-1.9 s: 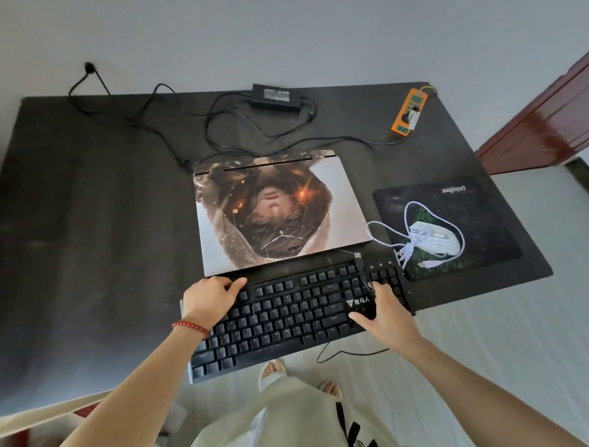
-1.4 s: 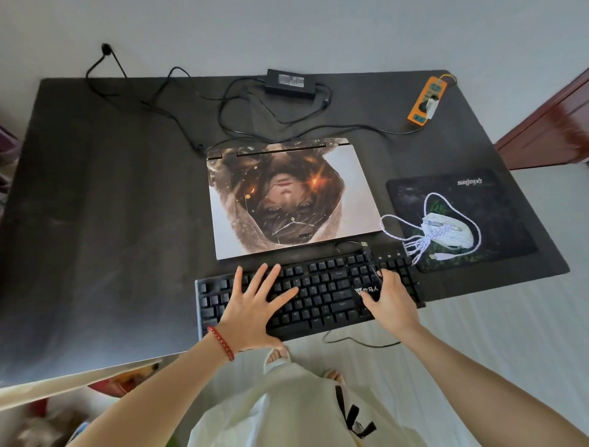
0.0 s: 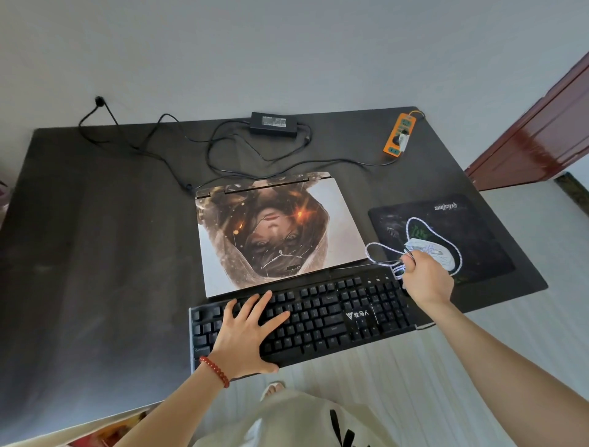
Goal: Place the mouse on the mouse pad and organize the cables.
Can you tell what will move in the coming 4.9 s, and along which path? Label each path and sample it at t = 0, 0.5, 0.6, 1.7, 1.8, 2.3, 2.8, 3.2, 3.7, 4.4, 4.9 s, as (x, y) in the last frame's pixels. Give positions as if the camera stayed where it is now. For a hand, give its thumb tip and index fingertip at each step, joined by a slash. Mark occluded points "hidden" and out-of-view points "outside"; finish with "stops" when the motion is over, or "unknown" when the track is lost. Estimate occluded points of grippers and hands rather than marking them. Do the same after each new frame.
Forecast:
black keyboard USB cable: (410, 258) (421, 243) (416, 255) (428, 206) (425, 208) (426, 229) (417, 222) (425, 228) (438, 250) (433, 247) (429, 247)
left hand: (278, 363)/(288, 306) (294, 369)/(285, 314) (309, 345)/(296, 295) (302, 245)/(293, 229) (311, 226)/(300, 214) (328, 178)/(319, 172) (330, 178)/(319, 177) (330, 178)/(321, 177) (334, 180)/(322, 171) (332, 183)/(318, 174) (329, 185)/(316, 174)
right hand: (412, 255)/(411, 267) (421, 244)/(414, 253) (415, 255)/(413, 264) (381, 187)/(377, 197) (375, 184)/(369, 197) (352, 193)/(348, 195) (348, 199)/(345, 200) (350, 204)/(345, 204) (357, 226)/(358, 223) (350, 225)/(352, 221) (358, 226)/(353, 209)

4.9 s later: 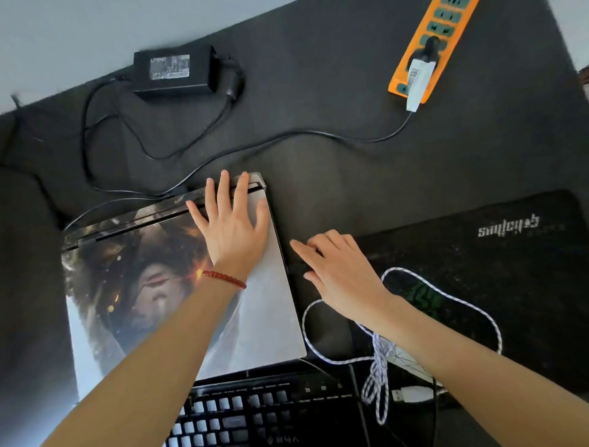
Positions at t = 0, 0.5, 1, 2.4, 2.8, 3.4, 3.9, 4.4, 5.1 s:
black keyboard: (239, 419) (239, 419) (239, 419) (227, 384) (240, 361) stops
black keyboard USB cable: (434, 392) (434, 392) (434, 392) (434, 392) (434, 392) (434, 392) (434, 392) (395, 317) (440, 304)
laptop with illustrated lid: (179, 286) (179, 286) (182, 291) (156, 282) stops
white wired mouse: (410, 361) (410, 361) (410, 361) (410, 361) (410, 361) (410, 361) (410, 361) (552, 306) (559, 302)
white braided mouse cable: (379, 367) (379, 367) (379, 367) (379, 367) (379, 367) (372, 331) (429, 247) (416, 308) (470, 294)
left hand: (258, 202)/(242, 175) (214, 360)/(192, 296) (169, 385)/(163, 324) outside/(233, 393) outside/(266, 402) (301, 419)/(309, 376) (436, 357)/(381, 308) (391, 306)/(387, 260) (397, 210)/(405, 216)
right hand: (310, 277)/(300, 248) (276, 367)/(263, 315) (258, 358)/(249, 303) (313, 365)/(326, 344) (434, 409)/(439, 383) (447, 386)/(448, 407) (586, 322)/outside (517, 323)/(573, 312) (541, 410)/outside

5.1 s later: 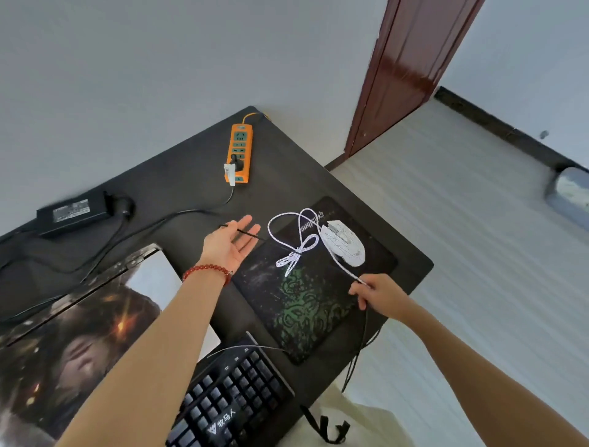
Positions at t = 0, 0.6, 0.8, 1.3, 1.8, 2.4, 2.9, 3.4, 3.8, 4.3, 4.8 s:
black keyboard USB cable: (247, 233) (353, 341) (344, 299) (178, 212) (84, 111) (174, 203) stops
white braided mouse cable: (298, 253) (299, 266) (302, 268) (297, 256) (287, 245) (295, 227) (288, 246) (293, 245) (288, 245) (268, 255) (262, 286)
left hand: (238, 223)/(239, 222) (359, 369)/(342, 362) (368, 329)/(360, 334) (150, 194)/(155, 197) (56, 108)/(75, 111) (201, 292)/(202, 275) (218, 342)/(216, 321) (217, 345)/(212, 323) (208, 310)/(208, 303) (207, 309)/(208, 291) (183, 339)/(177, 339)
right hand: (349, 287)/(358, 305) (380, 277)/(375, 288) (363, 245)/(357, 255) (373, 183)/(365, 178) (284, 204)/(277, 199) (264, 239)/(264, 239) (236, 251)/(235, 255) (231, 257)/(232, 250) (232, 242)/(225, 259) (208, 287)/(214, 297) (190, 324)/(184, 313)

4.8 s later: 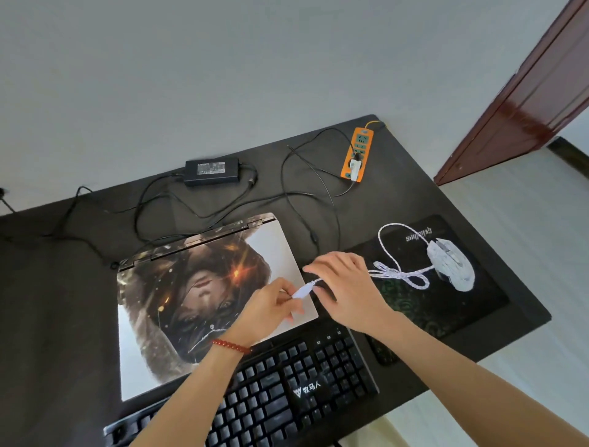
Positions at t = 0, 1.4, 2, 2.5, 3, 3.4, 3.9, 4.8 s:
white braided mouse cable: (398, 274) (381, 257) stops
left hand: (300, 300)/(298, 298) (265, 233)/(254, 223) stops
right hand: (316, 288)/(311, 277) (313, 252)/(311, 254) (311, 256)/(314, 260) (314, 259)/(314, 258) (315, 245)/(314, 248) (305, 252)/(308, 254) (312, 260)/(311, 259) (306, 257)/(308, 260)

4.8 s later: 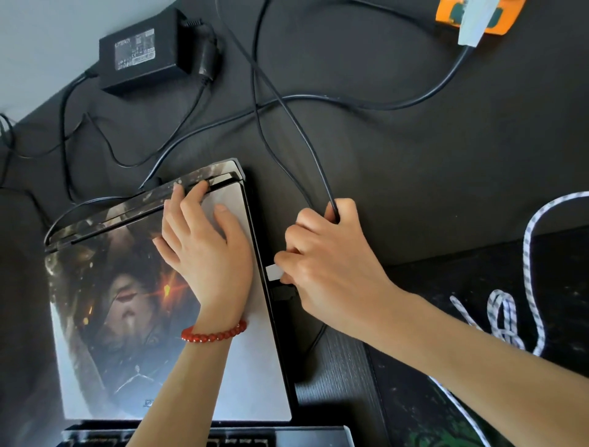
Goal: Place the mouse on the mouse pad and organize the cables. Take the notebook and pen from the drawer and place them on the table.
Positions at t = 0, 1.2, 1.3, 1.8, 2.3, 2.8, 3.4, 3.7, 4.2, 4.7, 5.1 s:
white braided mouse cable: (502, 323) (505, 357) (507, 361) (519, 246) (496, 224) outside outside outside hidden hidden hidden
left hand: (214, 213)/(199, 185) (232, 350)/(223, 299) (239, 353)/(232, 303) (285, 360)/(262, 299) (288, 353)/(265, 295) (442, 295)/(442, 227) (476, 375)/(465, 299) unknown
right hand: (302, 266)/(302, 277) (461, 446)/(491, 409) (478, 446)/(488, 405) (523, 365)/(510, 334) (515, 252)/(541, 252) outside outside unknown

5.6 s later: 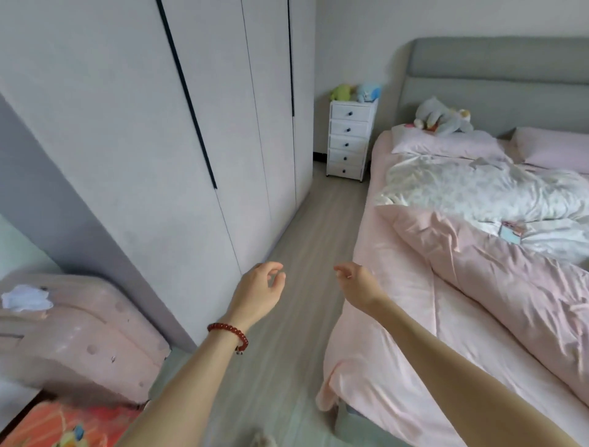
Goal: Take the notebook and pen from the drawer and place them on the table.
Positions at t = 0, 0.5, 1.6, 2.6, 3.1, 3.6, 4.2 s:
left hand: (281, 272)/(282, 266) (302, 138)/(304, 141) (335, 92)/(335, 94) (341, 116)/(342, 118) (341, 117)/(340, 117) (341, 121)/(340, 122) (339, 105)/(338, 105)
right hand: (339, 274)/(333, 270) (337, 153)/(335, 156) (354, 97)/(353, 98) (347, 118)/(345, 120) (353, 121)/(364, 122) (355, 124)/(361, 128) (353, 117)/(354, 116)

